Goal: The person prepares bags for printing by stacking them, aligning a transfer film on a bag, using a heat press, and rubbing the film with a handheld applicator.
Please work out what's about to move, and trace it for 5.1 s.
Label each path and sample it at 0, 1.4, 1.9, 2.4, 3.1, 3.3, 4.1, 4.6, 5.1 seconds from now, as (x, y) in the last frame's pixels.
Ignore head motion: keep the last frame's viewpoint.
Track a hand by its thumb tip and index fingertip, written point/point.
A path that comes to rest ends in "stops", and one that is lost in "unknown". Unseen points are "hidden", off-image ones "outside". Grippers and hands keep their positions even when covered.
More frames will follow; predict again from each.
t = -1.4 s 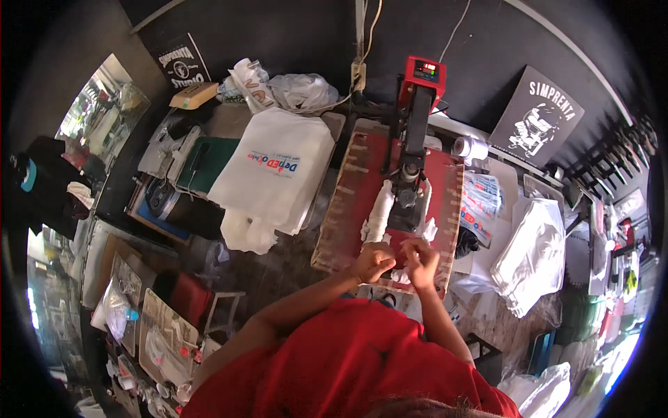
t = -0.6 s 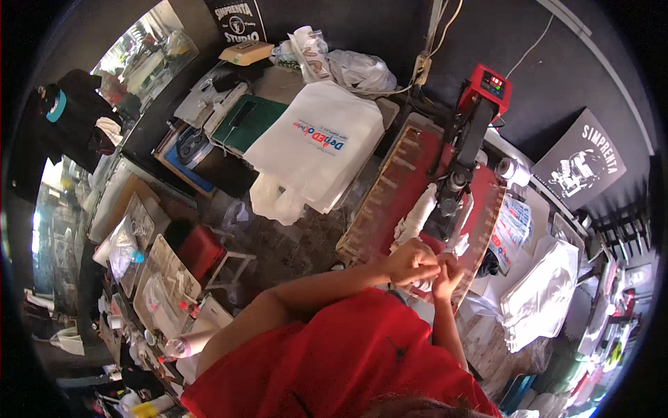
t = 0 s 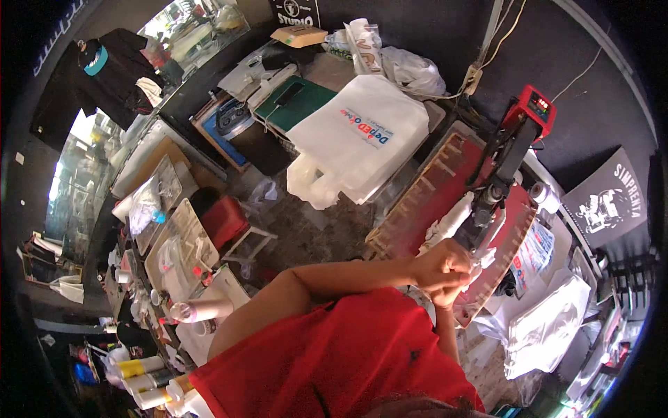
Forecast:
red heat press lid with wrapped handle: (464, 225) (461, 228) (461, 224) (459, 226) (457, 223) (456, 222) (482, 241) (487, 208) (487, 208)
black cloth wad: (507, 285) (507, 285) (507, 285) (507, 285) (507, 285) (507, 285) (507, 285) (483, 296) (465, 345)
left hand: (464, 280)/(445, 272) (448, 266)/(439, 264) (475, 206)/(456, 191) (475, 208)/(464, 203) (475, 200)/(467, 196) (478, 199)/(473, 196) (395, 229)/(393, 251) (385, 297)/(380, 298) (433, 346)/(458, 350)
right hand: (443, 269)/(441, 270) (434, 269)/(438, 271) (405, 273)/(425, 263) (396, 270)/(418, 269) (397, 262)/(415, 257) (401, 258)/(417, 256) (526, 273)/(540, 264) (468, 296)/(476, 290) (470, 353)/(467, 344)

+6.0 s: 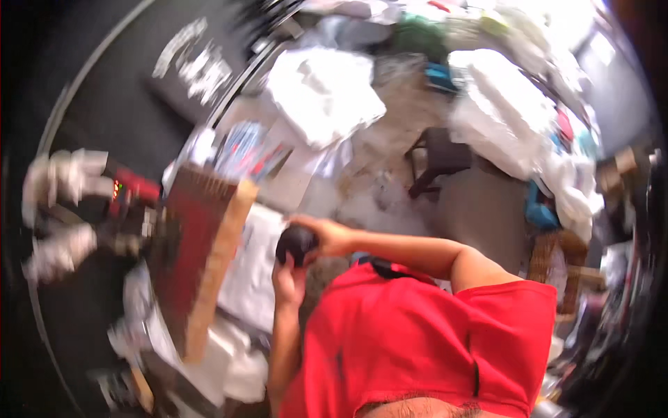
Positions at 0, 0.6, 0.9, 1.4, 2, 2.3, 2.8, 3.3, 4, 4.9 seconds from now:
black cloth wad: (295, 245) (249, 233) (243, 279) (242, 280) (238, 281) (237, 282) (234, 283) (236, 265) (256, 218) (222, 276)
left hand: (290, 253)/(293, 239) (322, 277)/(331, 276) (330, 292)/(347, 290) (342, 287)/(347, 286) (286, 301)/(276, 295) (276, 299)/(249, 298) (281, 304)/(254, 303) (282, 307)/(261, 301) (260, 325)/(247, 321) (241, 292)/(239, 285)
right hand: (306, 265)/(288, 225) (256, 232)/(239, 220) (236, 277)/(229, 267) (244, 279)/(233, 271) (237, 280)/(231, 274) (231, 267)/(224, 261) (237, 276)/(223, 277) (241, 263)/(231, 264) (264, 209)/(247, 217) (236, 282)/(216, 276)

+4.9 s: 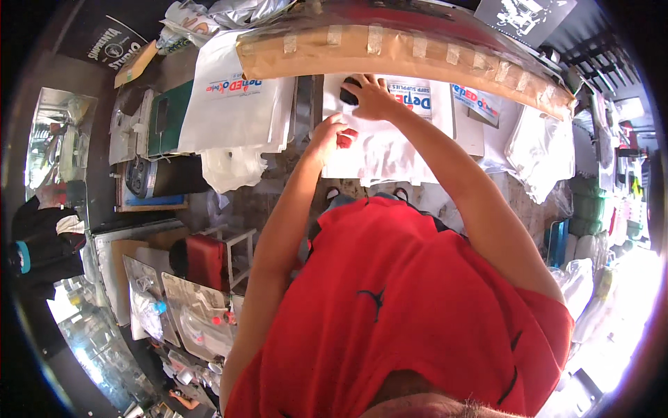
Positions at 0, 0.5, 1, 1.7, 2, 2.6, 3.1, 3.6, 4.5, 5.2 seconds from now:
black cloth wad: (351, 92) (378, 92) (354, 96) (397, 92) (487, 146) (477, 144) (472, 120) stops
white tote bag with logo: (386, 125) (386, 125) (386, 125) (386, 125) (386, 125) (386, 125) (396, 127) (371, 125) (205, 99) (221, 100)
clear transfer film: (391, 98) (391, 98) (391, 98) (389, 93) (469, 119) hidden hidden hidden hidden hidden
left hand: (347, 123)/(348, 114) (338, 126)/(336, 119) (340, 109)/(344, 116) (325, 123)/(327, 125) (313, 152)/(314, 154) (369, 121)/(351, 97) (365, 114)/(342, 103) (310, 147)/(301, 144) (193, 138)/(197, 142) (208, 143)/(214, 148)
right hand: (351, 111)/(345, 85) (373, 97)/(375, 78) (347, 110)/(351, 92) (392, 93)/(397, 78) (485, 136)/(491, 136) (472, 140)/(485, 133) (437, 162)/(447, 156) (436, 161)/(441, 169) (280, 120)/(281, 124) (287, 115)/(294, 123)

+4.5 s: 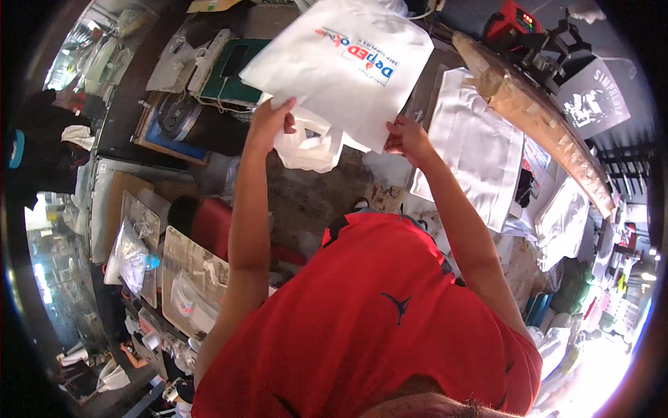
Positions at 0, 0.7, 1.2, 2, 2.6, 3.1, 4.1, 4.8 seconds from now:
white tote bag with logo: (344, 68) (338, 76) (338, 76) (358, 98) stops
plain white tote bag: (472, 152) (472, 152) (472, 152) (464, 167) (460, 168) (461, 167) (474, 179) (474, 179)
left hand: (294, 99)/(293, 105) (292, 111)/(293, 118) (306, 136)/(306, 140) (408, 158)/(399, 157) (402, 156)/(395, 156) (437, 164)/(434, 149) (469, 182)/(478, 142) (471, 183)/(482, 143)
right hand: (387, 123)/(385, 127) (382, 120)/(385, 130) (378, 122)/(378, 132) (497, 209)/(503, 208) (497, 201)/(498, 204) (498, 202)/(499, 203) (521, 184)/(536, 170) (521, 186)/(535, 172)

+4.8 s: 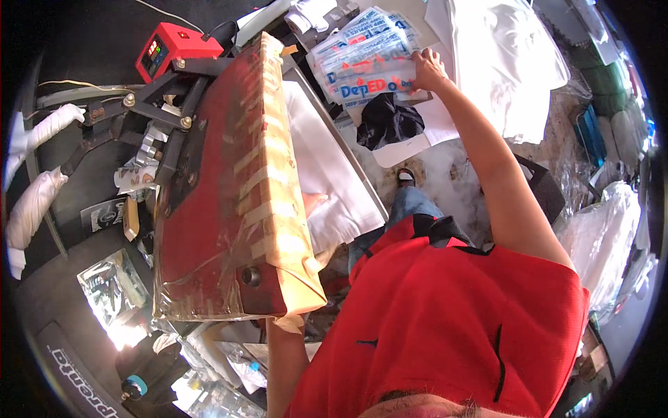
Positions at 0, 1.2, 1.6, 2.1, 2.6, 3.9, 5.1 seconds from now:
printed transfer film: (374, 84) (377, 58) (379, 60) (357, 60) (389, 62) (272, 285) (312, 209)
left hand: (325, 198)/(293, 160) (322, 190)/(298, 151) (321, 190)/(292, 154) (320, 190)/(290, 155) (318, 200)/(288, 168) (247, 301)/(244, 303) (282, 236)/(284, 232)
right hand: (414, 92)/(414, 56) (399, 26)/(392, 22) (416, 15)/(413, 13) (370, 14)/(368, 7) (417, 28)/(412, 23) (307, 243)/(297, 203) (351, 208)/(353, 207)

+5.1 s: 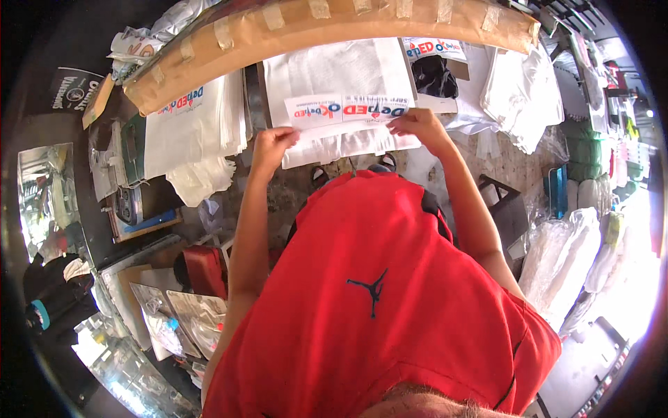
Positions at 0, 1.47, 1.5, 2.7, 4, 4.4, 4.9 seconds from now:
plain white tote bag: (339, 84) (342, 100) stops
printed transfer film: (349, 112) (338, 70) stops
left hand: (295, 135)/(296, 134) (277, 131)/(272, 133) (277, 131)/(272, 133) (353, 113)/(335, 83) unknown
right hand: (396, 120)/(392, 124) (380, 70)/(385, 69) (380, 70)/(385, 68) (382, 67)/(388, 62) (365, 106)/(376, 79) (372, 96)/(377, 77) (385, 72)/(381, 55)

